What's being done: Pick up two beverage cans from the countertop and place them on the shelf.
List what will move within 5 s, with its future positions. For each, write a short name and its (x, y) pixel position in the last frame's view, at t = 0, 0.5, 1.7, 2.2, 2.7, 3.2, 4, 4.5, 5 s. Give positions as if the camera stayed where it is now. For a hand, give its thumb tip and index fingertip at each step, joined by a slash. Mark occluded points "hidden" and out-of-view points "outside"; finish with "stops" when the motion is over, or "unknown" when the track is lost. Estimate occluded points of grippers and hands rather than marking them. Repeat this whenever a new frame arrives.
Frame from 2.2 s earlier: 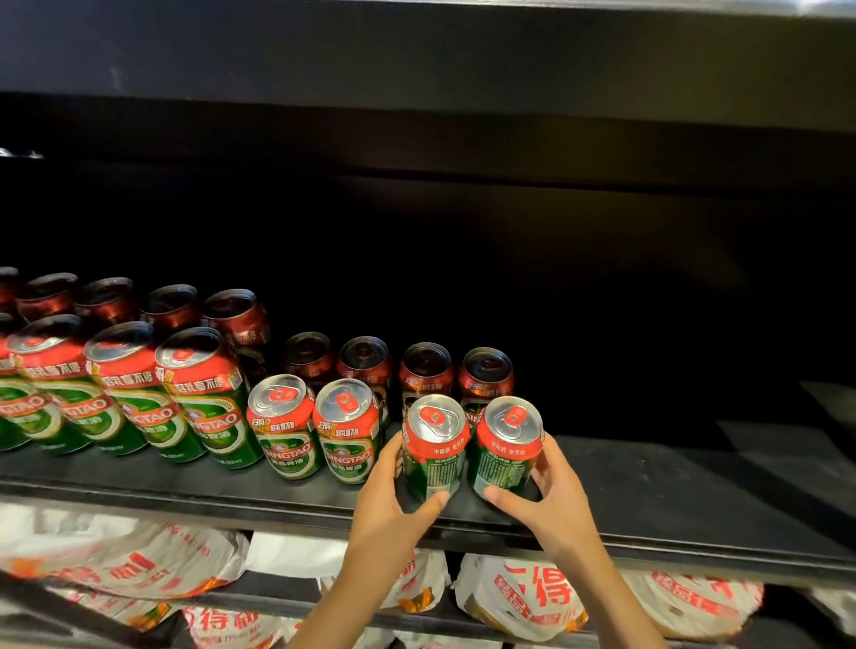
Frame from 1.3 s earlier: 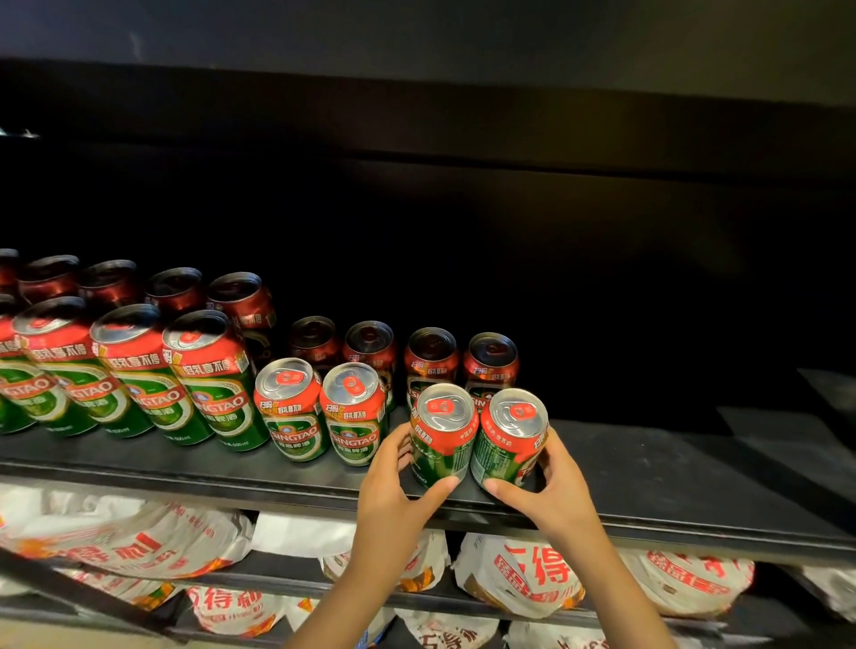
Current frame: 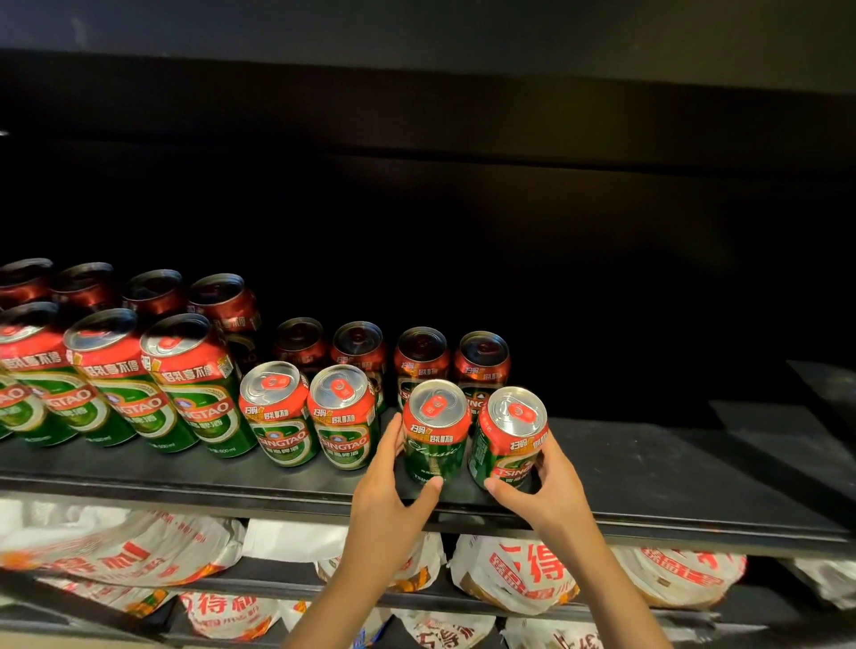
small green and red Tsingtao beer can: (435, 430) (437, 434) (439, 437) (438, 436) (436, 435) (429, 431) (416, 425) (416, 425) (408, 435)
small green and red Tsingtao beer can: (510, 438) (509, 437) (510, 438) (508, 438) (507, 436) (500, 434) (482, 428) (482, 429) (472, 444)
left hand: (440, 479)/(405, 411) (454, 478)/(415, 424) (457, 483)/(421, 437) (450, 485)/(412, 421) (460, 478)/(412, 431) (447, 476)/(402, 423) (436, 465)/(387, 429) (430, 473)/(385, 431) (402, 598)/(412, 550)
right hand: (479, 482)/(509, 424) (479, 482)/(507, 423) (479, 481)/(509, 421) (478, 482)/(508, 420) (473, 478)/(514, 417) (472, 480)/(502, 417) (460, 473)/(500, 414) (458, 475)/(495, 417) outside/(589, 645)

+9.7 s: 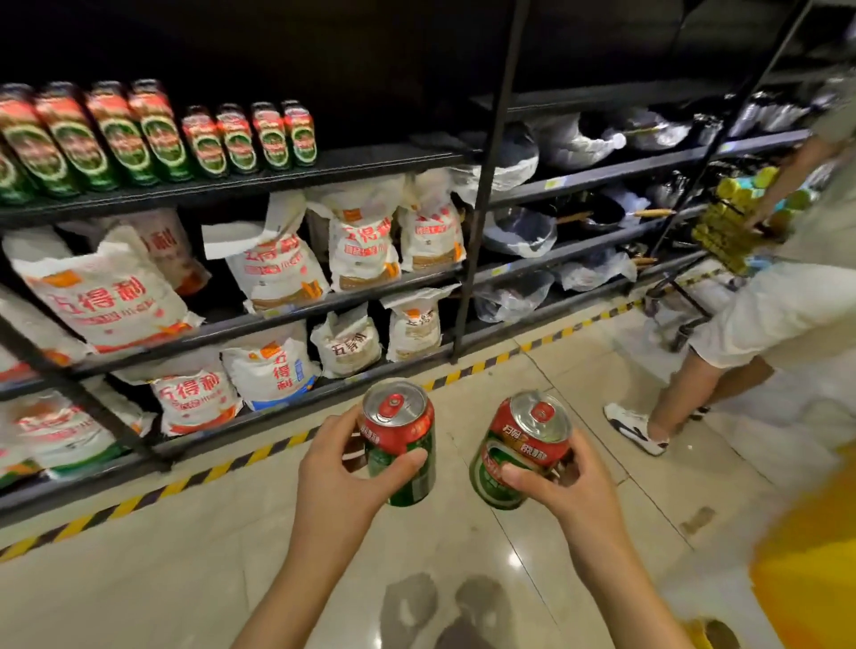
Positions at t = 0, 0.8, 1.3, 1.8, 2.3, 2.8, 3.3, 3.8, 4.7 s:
small green and red Tsingtao beer can: (399, 443) (354, 157) (315, 103) (330, 76) (343, 77) (333, 81) (333, 85) (331, 95) (333, 87)
small green and red Tsingtao beer can: (520, 450) (407, 159) (359, 116) (362, 93) (365, 88) (357, 89) (355, 89) (355, 96) (356, 98)
left hand: (423, 455)/(386, 402) (368, 218)/(345, 197) (334, 155)/(316, 142) (348, 133)/(330, 113) (358, 111)/(339, 103) (346, 118)/(332, 121) (350, 127)/(332, 127) (345, 136)/(318, 132) (345, 95)/(324, 81)
right hand: (506, 487)/(526, 413) (406, 225)/(413, 195) (366, 174)/(373, 150) (364, 139)/(373, 125) (365, 125)/(365, 108) (355, 125)/(357, 111) (356, 127)/(358, 108) (354, 139)/(360, 123) (353, 135)/(358, 119)

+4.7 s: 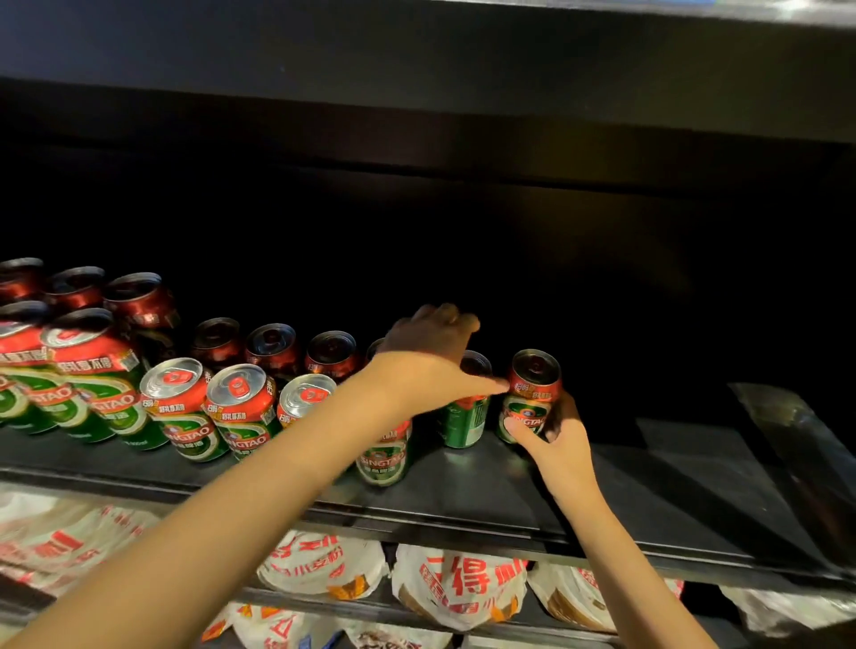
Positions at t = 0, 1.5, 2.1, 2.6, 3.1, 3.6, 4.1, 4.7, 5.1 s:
small green and red Tsingtao beer can: (464, 404) (448, 390) stops
small green and red Tsingtao beer can: (530, 396) (512, 394) (511, 394) (508, 393) (504, 393) (504, 392) (498, 401) stops
left hand: (504, 382)/(474, 321) (463, 381)/(472, 331) (468, 383)/(459, 342) (444, 376)/(465, 325) (456, 377)/(457, 341) (454, 379)/(458, 337) (415, 427)/(448, 375) unknown
right hand: (503, 425)/(529, 386) (484, 427)/(514, 383) (484, 428)/(513, 385) (481, 429)/(509, 385) (480, 432)/(506, 392) (478, 432)/(504, 398) (537, 554)/(572, 514) unknown

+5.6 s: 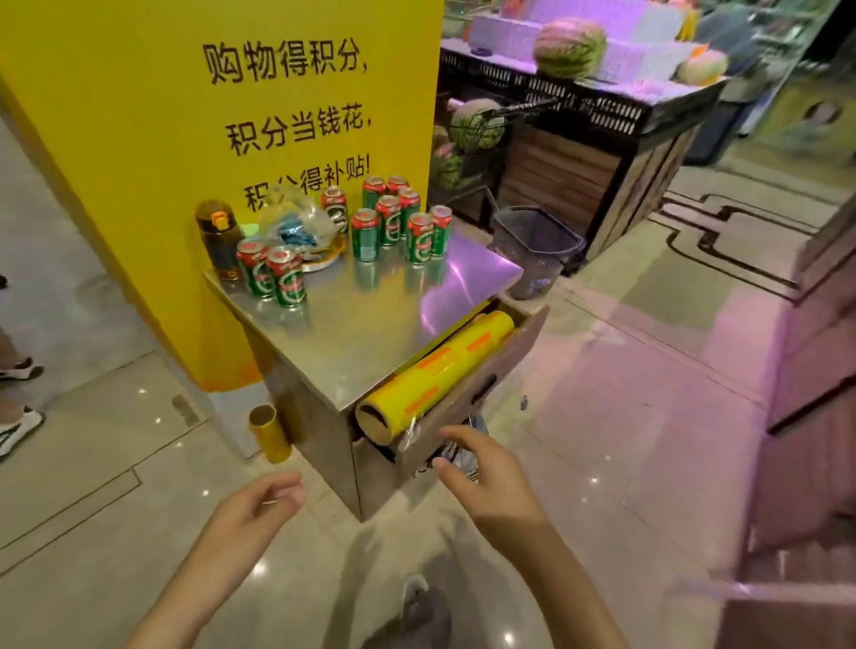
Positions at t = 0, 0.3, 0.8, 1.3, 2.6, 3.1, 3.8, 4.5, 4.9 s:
small green and red Tsingtao beer can: (420, 237) (420, 237) (420, 237) (420, 237) (412, 239) (445, 327) outside hidden hidden
small green and red Tsingtao beer can: (439, 231) (439, 231) (439, 231) (439, 231) (452, 221) (445, 266) (210, 560) outside hidden
left hand: (304, 488)/(310, 472) (425, 351)/(428, 345) (429, 288)/(429, 282) (432, 246)/(419, 243) (435, 219)/(399, 218) (476, 284)/(418, 310) outside unknown
right hand: (435, 454)/(435, 422) (512, 362)/(509, 342) (501, 280)/(496, 273) (470, 246)/(469, 234) (454, 222)/(445, 202) (473, 255)/(424, 252) (251, 549)/(123, 575) unknown

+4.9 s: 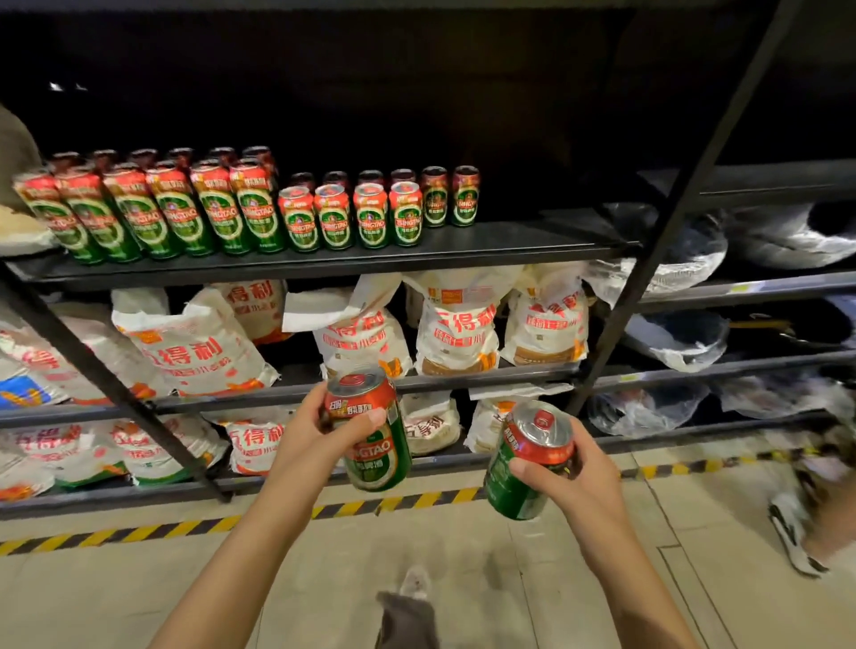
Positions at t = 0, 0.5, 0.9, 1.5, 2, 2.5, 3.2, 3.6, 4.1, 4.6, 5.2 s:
small green and red Tsingtao beer can: (368, 430) (415, 258) (434, 213) (458, 191) (457, 194) (458, 196) (444, 195) stops
small green and red Tsingtao beer can: (528, 459) (500, 285) (489, 243) (491, 205) (488, 203) (487, 203) (477, 203) (476, 201) (475, 209) (474, 197) (473, 197)
left hand: (387, 417)/(366, 378) (430, 266)/(415, 243) (453, 224)/(431, 205) (474, 204)/(449, 185) (472, 208)/(449, 186) (473, 204)/(453, 189) (456, 199)/(437, 183) stops
right hand: (514, 480)/(525, 413) (482, 291)/(502, 266) (475, 253)/(489, 229) (480, 214)/(486, 191) (478, 214)/(483, 189) (477, 216)/(483, 187) (468, 214)/(473, 187) (467, 214)/(476, 187) (471, 227)/(480, 199) (464, 199)/(475, 178) (463, 197)/(470, 178)

